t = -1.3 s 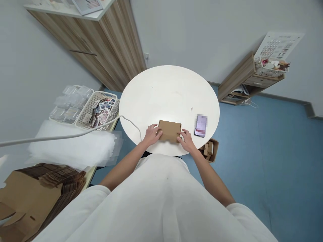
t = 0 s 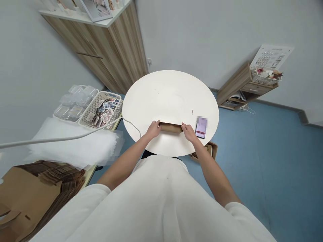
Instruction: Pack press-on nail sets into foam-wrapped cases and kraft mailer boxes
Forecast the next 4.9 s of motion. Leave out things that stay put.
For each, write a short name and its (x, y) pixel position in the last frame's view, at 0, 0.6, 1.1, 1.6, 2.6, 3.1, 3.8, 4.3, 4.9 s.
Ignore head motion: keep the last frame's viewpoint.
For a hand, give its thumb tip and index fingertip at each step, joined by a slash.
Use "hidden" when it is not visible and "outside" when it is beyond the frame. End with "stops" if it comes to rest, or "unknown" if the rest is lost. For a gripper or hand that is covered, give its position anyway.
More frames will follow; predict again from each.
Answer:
kraft mailer box: (171, 128) (171, 128) (171, 128) (170, 129) (164, 132) (165, 134) (185, 146) (221, 160) (212, 156)
left hand: (161, 126)/(161, 123) (162, 127)/(162, 120) (158, 127)/(162, 123) (161, 125)/(160, 123) (154, 136)/(155, 130) (160, 139)/(155, 128) (180, 143)/(177, 135) unknown
right hand: (182, 126)/(181, 124) (182, 126)/(180, 125) (182, 128)/(181, 124) (180, 127)/(178, 127) (170, 140)/(174, 135) (171, 138)/(178, 135) (195, 150)/(198, 147) (230, 168)/(233, 168) (217, 161)/(221, 158)

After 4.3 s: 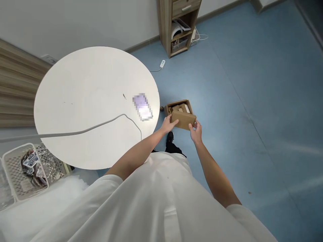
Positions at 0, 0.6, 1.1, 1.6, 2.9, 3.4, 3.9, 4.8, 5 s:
kraft mailer box: (183, 120) (172, 124) hidden hidden hidden hidden hidden hidden hidden
right hand: (189, 125)/(195, 120) (175, 127)/(180, 120) (139, 118)/(144, 108) (80, 151)/(77, 142) (44, 177)/(42, 171) (47, 171)/(42, 166) (46, 170)/(41, 166) (44, 164)/(47, 166) (42, 164)/(45, 166)

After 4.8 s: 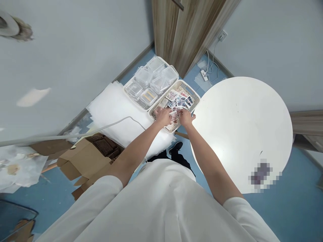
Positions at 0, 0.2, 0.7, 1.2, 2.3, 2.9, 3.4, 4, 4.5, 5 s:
pink press-on nail card: (174, 114) (174, 115) (186, 117) (227, 158) (253, 182) (247, 179) (245, 178) (224, 157) (205, 138) (202, 131)
left hand: (171, 117)/(172, 113) (170, 115)/(170, 112) (183, 118)/(181, 115) (217, 152)/(213, 147) (243, 179)/(239, 169) (235, 168)/(231, 162) (232, 170)/(231, 163) (213, 148)/(212, 143) (198, 140)/(200, 130) (193, 133)/(195, 125)
right hand: (183, 114)/(178, 113) (183, 114)/(178, 113) (192, 120)/(193, 117) (224, 154)/(223, 150) (246, 176)/(244, 167) (246, 175)/(242, 170) (239, 172)/(236, 167) (213, 158)/(218, 151) (198, 140)/(201, 136) (195, 135)/(197, 130)

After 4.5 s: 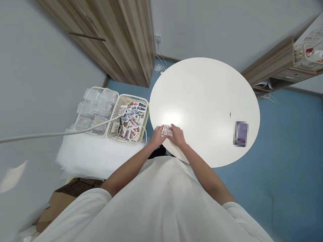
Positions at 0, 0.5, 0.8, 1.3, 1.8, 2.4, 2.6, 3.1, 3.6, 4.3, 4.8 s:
pink press-on nail card: (167, 131) (163, 126) (161, 120) stops
left hand: (167, 136)/(165, 126) (161, 131)/(160, 124) (161, 135)/(162, 131) (160, 135)/(161, 128) (160, 132)/(159, 124) (160, 136)/(159, 128) (160, 142)/(158, 133) (139, 158)/(133, 151) (113, 158)/(103, 151) (100, 118)/(94, 115) (101, 113)/(96, 111)
right hand: (168, 136)/(169, 130) (164, 132)/(165, 127) (164, 136)/(165, 132) (163, 135)/(163, 131) (162, 131)/(162, 126) (166, 134)/(166, 128) (171, 139)/(169, 133) (155, 149)/(151, 146) (122, 144)/(119, 137) (104, 111)/(105, 104) (105, 110)/(104, 99)

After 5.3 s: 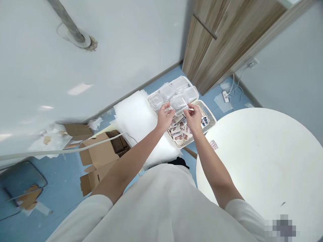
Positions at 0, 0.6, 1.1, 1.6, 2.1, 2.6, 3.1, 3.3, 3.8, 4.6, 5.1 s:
clear hinged plastic case: (179, 104) (190, 166) (226, 210) (253, 224) (258, 221) (258, 220) (259, 216) (262, 216) (263, 219) (257, 228) (257, 228)
left hand: (175, 110)/(171, 103) (188, 158)/(189, 150) (236, 208)/(238, 201) (245, 220)/(246, 215) (253, 225)/(253, 210) (255, 214)/(251, 206) (249, 208)/(249, 195) (248, 215)/(256, 195) (248, 217)/(260, 203) (244, 228)/(255, 211) (245, 226)/(249, 204)
right hand: (185, 109)/(188, 104) (198, 172)/(202, 162) (234, 217)/(230, 204) (255, 228)/(250, 219) (257, 225)/(254, 219) (250, 222)/(261, 221) (263, 228)/(262, 219) (263, 224)/(262, 218) (260, 229)/(268, 217) (248, 236)/(261, 226) (251, 241)/(263, 229)

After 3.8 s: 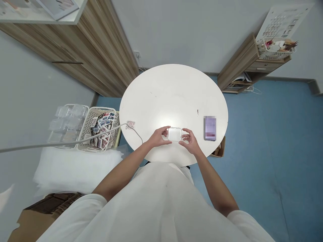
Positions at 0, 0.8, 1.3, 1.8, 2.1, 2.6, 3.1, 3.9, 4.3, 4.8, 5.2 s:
clear hinged plastic case: (175, 134) (168, 144) (165, 144) (168, 141) (168, 140) (169, 141) (170, 136) (172, 129) stops
left hand: (171, 143)/(172, 128) (164, 153)/(167, 136) (161, 151)/(163, 136) (161, 155)/(163, 146) (163, 153)/(163, 144) (165, 149)/(165, 143) (167, 148)/(166, 140) (168, 140)/(167, 133) (169, 140)/(166, 133) (167, 143)/(164, 136) (138, 136)/(136, 129)
right hand: (180, 142)/(183, 130) (170, 154)/(175, 140) (167, 155)/(172, 141) (172, 138)/(173, 141) (174, 138)/(173, 138) (170, 150)/(174, 145) (172, 147)/(177, 141) (173, 142)/(176, 134) (173, 143)/(176, 135) (176, 142)/(180, 135) (153, 138)/(156, 129)

